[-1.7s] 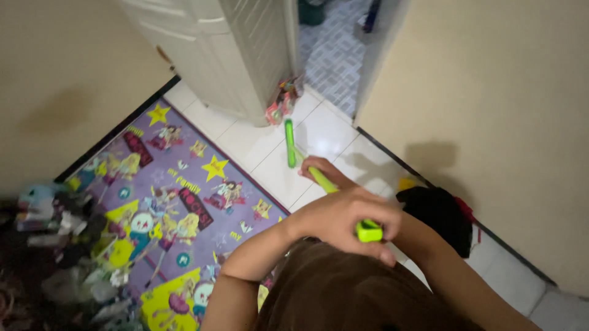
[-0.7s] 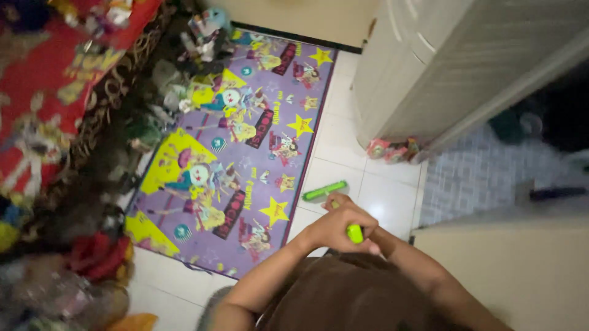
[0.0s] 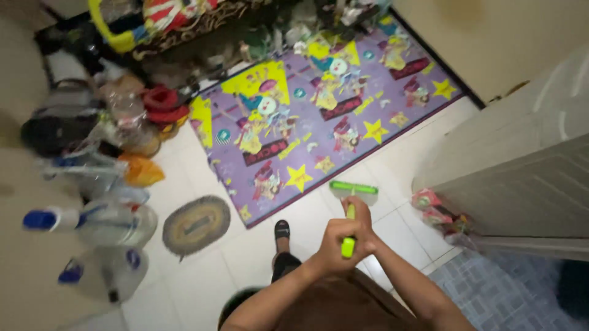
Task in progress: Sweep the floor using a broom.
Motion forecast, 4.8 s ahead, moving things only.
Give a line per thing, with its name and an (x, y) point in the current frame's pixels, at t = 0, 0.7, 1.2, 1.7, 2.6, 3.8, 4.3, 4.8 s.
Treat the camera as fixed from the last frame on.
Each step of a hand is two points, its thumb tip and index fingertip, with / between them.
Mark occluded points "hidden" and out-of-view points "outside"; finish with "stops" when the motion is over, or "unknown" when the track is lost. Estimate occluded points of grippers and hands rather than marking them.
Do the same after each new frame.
green broom: (351, 211) (319, 310) (331, 320) (341, 307) (356, 304) outside outside outside
left hand: (375, 247)/(357, 246) outside outside outside outside outside outside outside
right hand: (343, 216)/(349, 199) (312, 275)/(319, 277) (324, 284)/(330, 284) (327, 275)/(334, 276) (342, 262)/(344, 265) (306, 307)/(309, 307) outside/(355, 321) outside/(345, 314)

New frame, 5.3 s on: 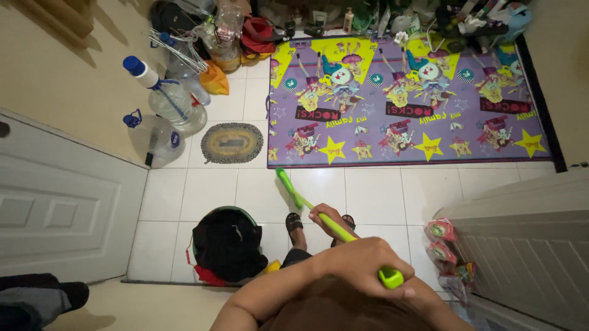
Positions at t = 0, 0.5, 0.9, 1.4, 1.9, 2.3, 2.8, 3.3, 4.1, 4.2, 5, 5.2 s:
green broom: (323, 217) (361, 213) (358, 216) (318, 226) (356, 220) (379, 215) (333, 222) (350, 213) (353, 216) (342, 218) (342, 210) (358, 202)
left hand: (409, 296)/(386, 282) (401, 330)/(376, 308) (409, 290)/(383, 275) (415, 314)/(389, 298) (411, 322)/(383, 298) (416, 292)/(393, 279) (421, 311)/(390, 294) (402, 319)/(375, 293) (406, 304)/(383, 284) (407, 306)/(382, 287) (357, 330)/(339, 302) (354, 297)/(327, 269)
right hand: (310, 216)/(313, 215) (349, 206)/(352, 207) (350, 227)/(351, 207) (305, 225)/(307, 220) (349, 239)/(347, 213) (373, 233)/(376, 206) (320, 220)/(322, 218) (341, 234)/(343, 210) (351, 241)/(347, 206) (342, 237)/(334, 211) (335, 208)/(335, 211) (346, 198)/(354, 200)

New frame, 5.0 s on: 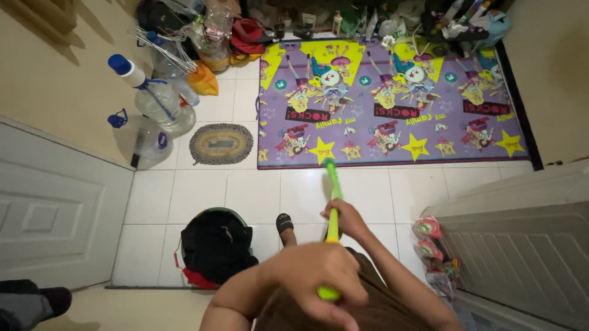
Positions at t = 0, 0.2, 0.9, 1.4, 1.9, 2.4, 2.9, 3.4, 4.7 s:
green broom: (334, 212) (349, 204) (317, 214) (328, 204) (359, 209) (304, 230) (326, 219) (359, 208) (364, 202)
left hand: (350, 330)/(332, 303) (347, 297)/(320, 271) (403, 286)/(393, 277) outside/(353, 324) (382, 328)/(369, 321) outside/(373, 323) outside (388, 271)/(363, 263) (398, 272)/(372, 262)
right hand: (327, 211)/(327, 215) (338, 201)/(345, 203) (306, 213)/(308, 210) (316, 203)/(320, 201) (346, 204)/(351, 205) (294, 232)/(294, 226) (315, 219)/(317, 217) (351, 212)/(353, 204) (354, 201)/(355, 198)

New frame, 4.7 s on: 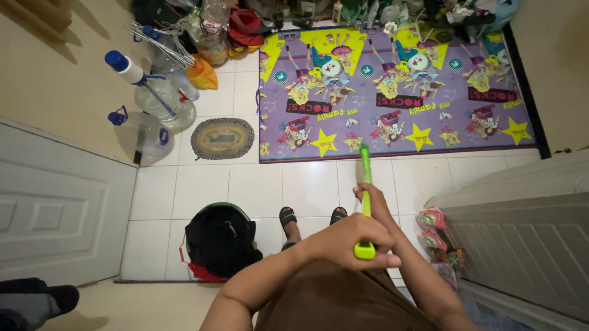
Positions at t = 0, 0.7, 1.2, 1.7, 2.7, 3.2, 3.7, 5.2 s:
green broom: (365, 195) (312, 210) (337, 199) (366, 180) (342, 191) (376, 192) (315, 197) (323, 210)
left hand: (397, 266)/(371, 256) (412, 284)/(396, 275) (369, 301)/(338, 274) (399, 209)/(374, 208) (414, 253)/(378, 245) (423, 236)/(407, 234) (416, 264)/(397, 256) (408, 282)/(383, 273)
right hand: (356, 193)/(357, 190) (300, 209)/(300, 208) (325, 200)/(326, 197) (355, 199)/(352, 184) (331, 191)/(333, 183) (377, 191)/(371, 182) (305, 200)/(308, 197) (313, 210)/(314, 200)

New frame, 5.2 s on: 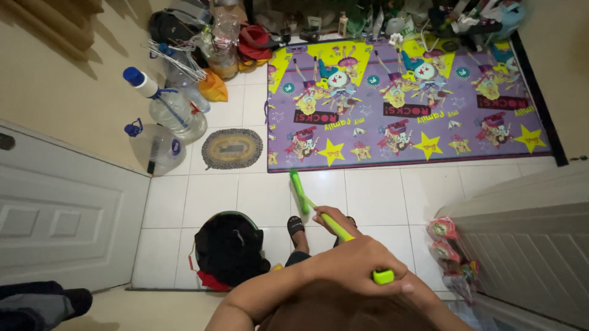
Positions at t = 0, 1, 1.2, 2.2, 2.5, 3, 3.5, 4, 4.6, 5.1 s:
green broom: (325, 217) (384, 202) (350, 197) (379, 207) (372, 207) (303, 215) (338, 206) (340, 203) (311, 211) (359, 197)
left hand: (407, 288)/(382, 279) (401, 241)/(390, 239) (410, 260)/(398, 256) (403, 278)/(383, 273) (402, 272)/(376, 266) (397, 298)/(376, 284) (371, 292)/(338, 274) (392, 257)/(367, 252) (403, 298)/(379, 285) (410, 299)/(377, 283)
right hand: (316, 219)/(317, 208) (377, 195)/(377, 197) (340, 209)/(343, 195) (378, 207)/(378, 200) (366, 222)/(371, 200) (295, 217)/(301, 217) (335, 205)/(336, 204) (336, 212)/(334, 195) (304, 213)/(306, 207) (324, 195)/(327, 190)

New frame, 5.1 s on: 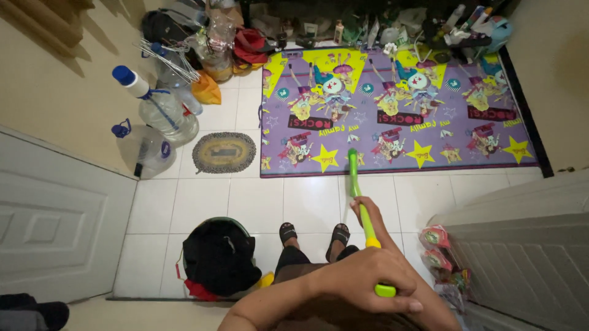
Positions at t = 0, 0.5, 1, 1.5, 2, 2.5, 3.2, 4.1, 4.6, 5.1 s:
green broom: (362, 208) (337, 209) (335, 202) (323, 210) (332, 208) (348, 204) (328, 223) (329, 221) (317, 222) (372, 218)
left hand: (416, 310)/(383, 294) (416, 306)/(388, 293) (414, 308)/(393, 290) (424, 299)/(390, 280) (405, 299)/(382, 287) (395, 279)/(371, 273) (412, 324)/(384, 311) (410, 308)/(387, 298) (414, 314)/(388, 299) (400, 293)/(390, 284)
right hand: (324, 205)/(328, 200) (323, 204)/(327, 201) (325, 202)/(329, 201) (313, 209)/(317, 207) (322, 207)/(325, 203) (336, 242)/(346, 195) (319, 225)/(321, 217) (316, 228)/(315, 213) (307, 226)/(310, 223) (362, 218)/(367, 213)

